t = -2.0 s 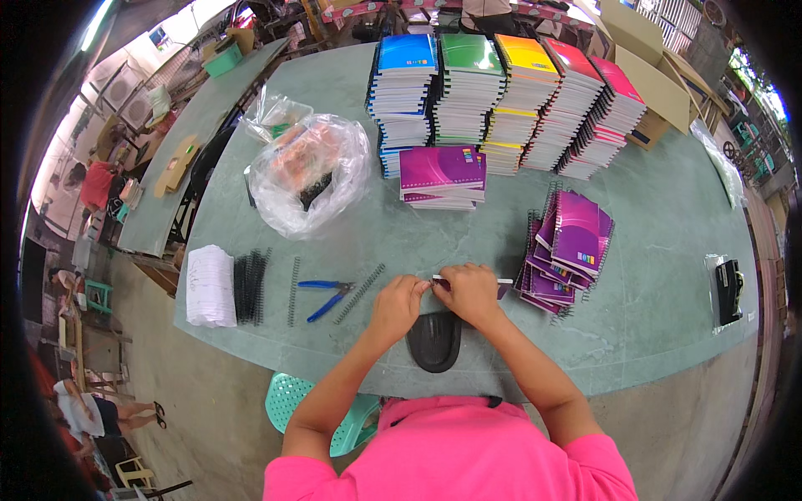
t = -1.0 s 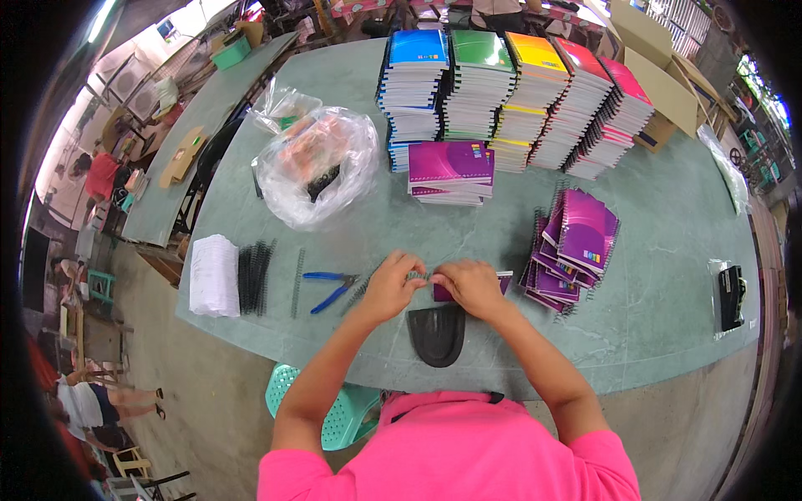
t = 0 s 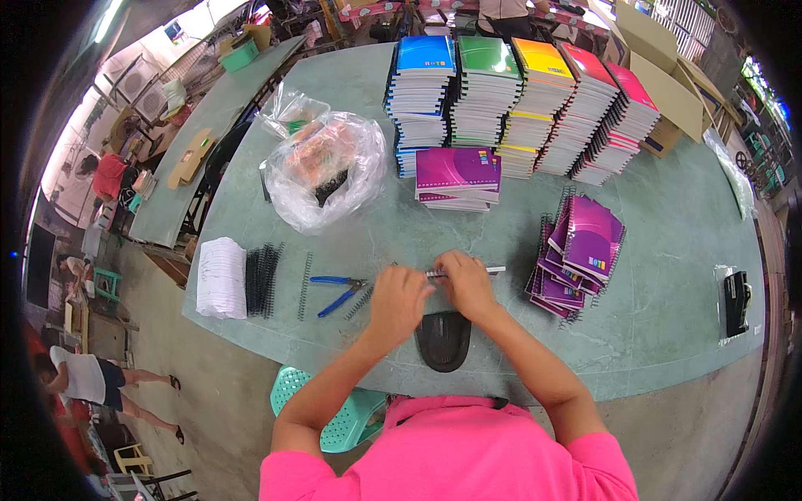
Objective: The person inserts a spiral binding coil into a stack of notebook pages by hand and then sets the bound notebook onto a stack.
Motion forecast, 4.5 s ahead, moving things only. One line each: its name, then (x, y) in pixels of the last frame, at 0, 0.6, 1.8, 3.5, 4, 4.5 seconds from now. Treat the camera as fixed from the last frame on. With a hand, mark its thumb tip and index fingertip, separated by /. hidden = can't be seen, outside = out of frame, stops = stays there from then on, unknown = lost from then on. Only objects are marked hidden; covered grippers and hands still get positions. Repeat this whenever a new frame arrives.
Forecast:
black rubber pad: (444, 341) (418, 262) (454, 341) stops
purple notebook: (469, 274) (454, 274) (445, 289) (449, 303) (607, 206) (595, 236)
black spiral coil: (424, 274) (440, 267) (438, 278) (430, 302) (637, 221) (570, 229)
left hand: (434, 298)/(422, 279) (414, 279)/(421, 253) (453, 321)/(451, 305) (472, 298)/(473, 282) (555, 229)/(578, 208) (468, 191)/(467, 164)
right hand: (437, 278)/(438, 269) (468, 275)/(467, 269) (461, 291)/(458, 280) (476, 298)/(474, 290) (655, 262)/(660, 242) (655, 284)/(659, 269)

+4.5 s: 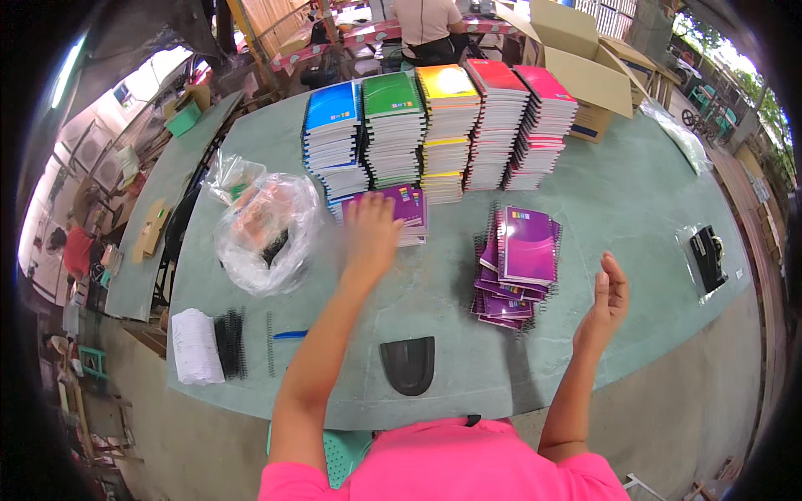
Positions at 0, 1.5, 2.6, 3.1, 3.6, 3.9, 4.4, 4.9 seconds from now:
purple notebook: (382, 207) (403, 309) (404, 315) (399, 316) (401, 314) (411, 315) (397, 314) (400, 314)
black spiral coil: hidden (326, 354) (351, 323) (344, 322) (355, 321) (362, 321) (352, 323) (349, 314)
left hand: (398, 228)/(391, 203) (362, 329)/(365, 304) (363, 321)/(363, 330) (359, 324)/(355, 317) (356, 328)/(350, 330) (359, 332)/(352, 329) (357, 327)/(351, 333) (357, 312)/(351, 316)
right hand: (601, 274)/(603, 259) (401, 311)/(397, 307) (384, 323)/(383, 317) (371, 323)/(373, 315) (372, 316)/(373, 306) (381, 317)/(375, 308) (376, 324)/(381, 319) (374, 321)/(375, 311)

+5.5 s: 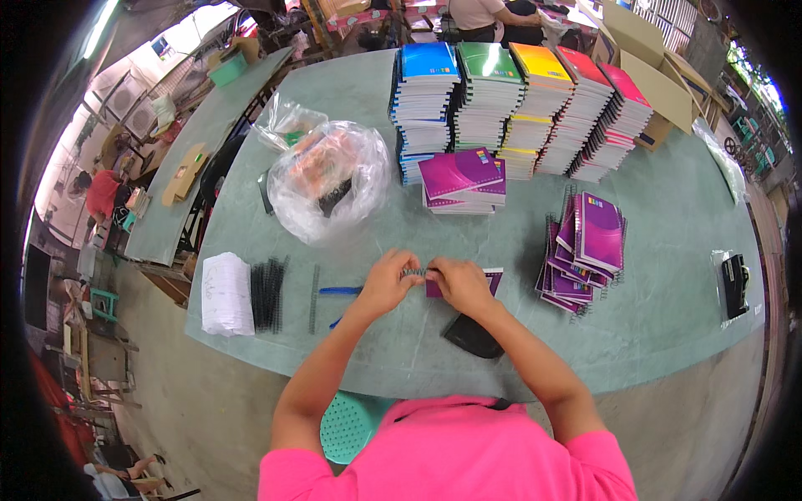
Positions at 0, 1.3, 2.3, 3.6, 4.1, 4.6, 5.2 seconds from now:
black rubber pad: (472, 337) (419, 270) (450, 267) (447, 351) stops
purple notebook: (465, 282) (450, 274) (466, 274) (451, 280) (448, 293) (609, 234) (609, 235)
purple notebook: (460, 172) (460, 172) (460, 172) (460, 172) (460, 172) (462, 171) (478, 297)
black spiral coil: (417, 272) (439, 264) (465, 269) (443, 275) (435, 290) (591, 225) (590, 224)
left hand: (420, 276)/(412, 269) (414, 280)/(416, 253) (433, 269)/(439, 244) (476, 290)/(475, 274) (486, 292)/(484, 282) (445, 202)/(445, 178) (445, 300)/(454, 282)
right hand: (434, 279)/(434, 265) (463, 271)/(464, 265) (470, 280)/(466, 272) (476, 290)/(470, 284) (479, 295)/(473, 286) (589, 268)/(603, 249) (474, 296)/(473, 285)

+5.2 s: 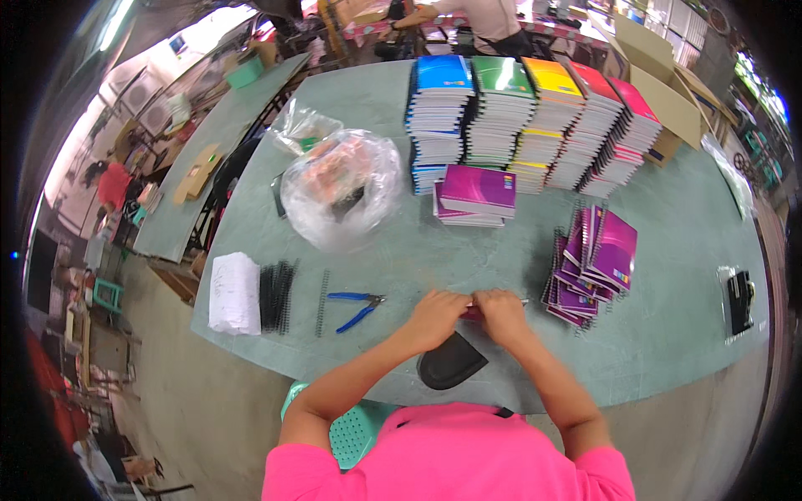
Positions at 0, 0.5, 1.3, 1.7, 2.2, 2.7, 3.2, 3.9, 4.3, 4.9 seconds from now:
black rubber pad: (450, 362) (450, 362) (450, 362) (450, 362) (433, 303) (436, 296) (453, 315) (461, 365) (452, 361) (452, 361)
purple notebook: (482, 308) (475, 295) (473, 298) (472, 297) (466, 284) (459, 291) (461, 294) (454, 295) stops
black spiral coil: (322, 303) (355, 302) (422, 297) (428, 292) (424, 272) (416, 274) (449, 283) (446, 287) stops
left hand: (450, 310)/(459, 293) (355, 291)/(352, 278) (423, 299)/(415, 294) (422, 301)/(417, 294) (424, 308)/(411, 285) (423, 294)/(427, 271) (442, 302)/(449, 284) (462, 339)/(456, 334) (469, 301)/(466, 287) (485, 304)/(487, 295)
right hand: (478, 307)/(477, 296) (451, 295)/(455, 293) (441, 301)/(441, 295) (437, 299)/(439, 287) (477, 291)/(476, 283) (470, 293)/(468, 284) (474, 305)/(470, 297) (472, 304)/(464, 292) (473, 303)/(468, 295) (481, 305)/(473, 299)

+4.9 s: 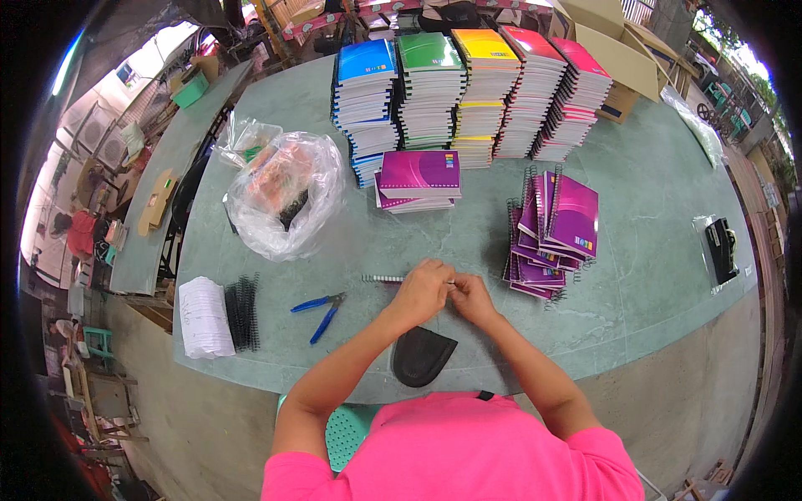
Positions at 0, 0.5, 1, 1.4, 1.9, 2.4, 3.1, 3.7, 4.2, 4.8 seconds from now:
purple notebook: (414, 282) (474, 242) (559, 205) stops
purple notebook: (420, 170) (420, 170) (420, 170) (417, 167) (435, 286) (436, 280) (440, 278) (442, 278) (440, 276) (434, 280)
black spiral coil: (406, 279) (478, 223) (532, 197) stops
black spiral coil: hidden hidden hidden hidden hidden (248, 315) (387, 297) (395, 288) (392, 292) (389, 283)
left hand: (448, 288)/(448, 279) (434, 242)/(432, 224) (543, 237)/(558, 212) (418, 192)/(416, 168) (422, 291)/(417, 280) (263, 313)/(258, 316) (393, 300)/(394, 286) (395, 285)/(393, 290) (392, 295)/(382, 284) (391, 286)/(385, 284)
right hand: (445, 289)/(436, 284) (510, 252)/(512, 239) (604, 236)/(593, 215) (599, 247)/(595, 230) (446, 288)/(445, 279) (420, 285)/(420, 278) (407, 288)/(413, 281) (408, 291)/(415, 286) (407, 292)/(407, 283) (401, 285)/(401, 273)

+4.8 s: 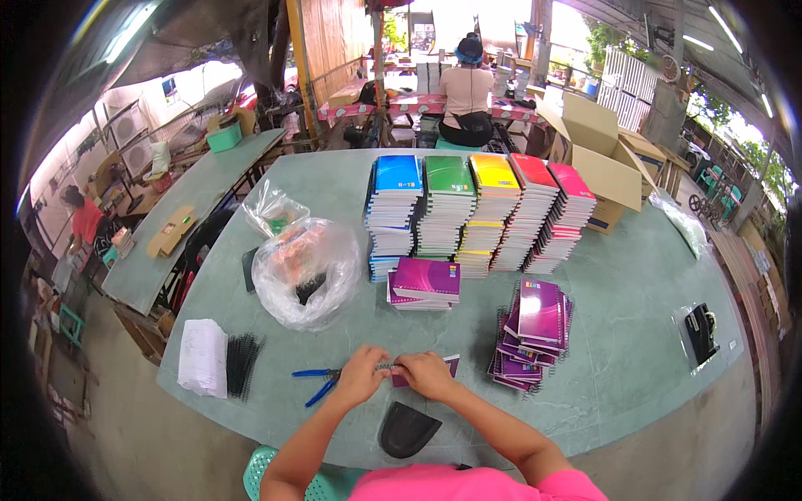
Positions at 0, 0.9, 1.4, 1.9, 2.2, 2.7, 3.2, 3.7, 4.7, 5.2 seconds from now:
black rubber pad: (407, 430) (384, 363) (389, 369) (387, 348) (403, 352) (419, 359) (415, 427) stops
purple notebook: (426, 369) (436, 368) (416, 364) (423, 369) (422, 367) (431, 368) (414, 369) (416, 367) (557, 313) (562, 314)
purple notebook: (427, 277) (427, 277) (427, 277) (427, 277) (427, 277) (427, 277) (427, 277) (427, 277) (426, 276) (434, 380)
black spiral coil: (386, 367) (403, 358) (384, 354) (406, 365) (416, 361) (430, 365) (405, 362) (409, 361) (538, 308) (543, 309)
left hand: (387, 370)/(382, 368) (370, 369)/(368, 345) (378, 377)/(384, 354) (386, 362)/(386, 342) (394, 362)/(397, 345) (402, 360)/(405, 344) (418, 405)/(414, 392) (445, 377)/(445, 366) (403, 293)/(406, 275) (414, 376)/(417, 368)
right hand: (395, 371)/(397, 361) (430, 370)/(430, 363) (429, 367)/(425, 361) (437, 372)/(434, 363) (432, 374)/(427, 366) (432, 376)/(426, 366) (433, 375)/(425, 366) (438, 379)/(433, 373) (532, 347)/(541, 332) (442, 374)/(440, 364)

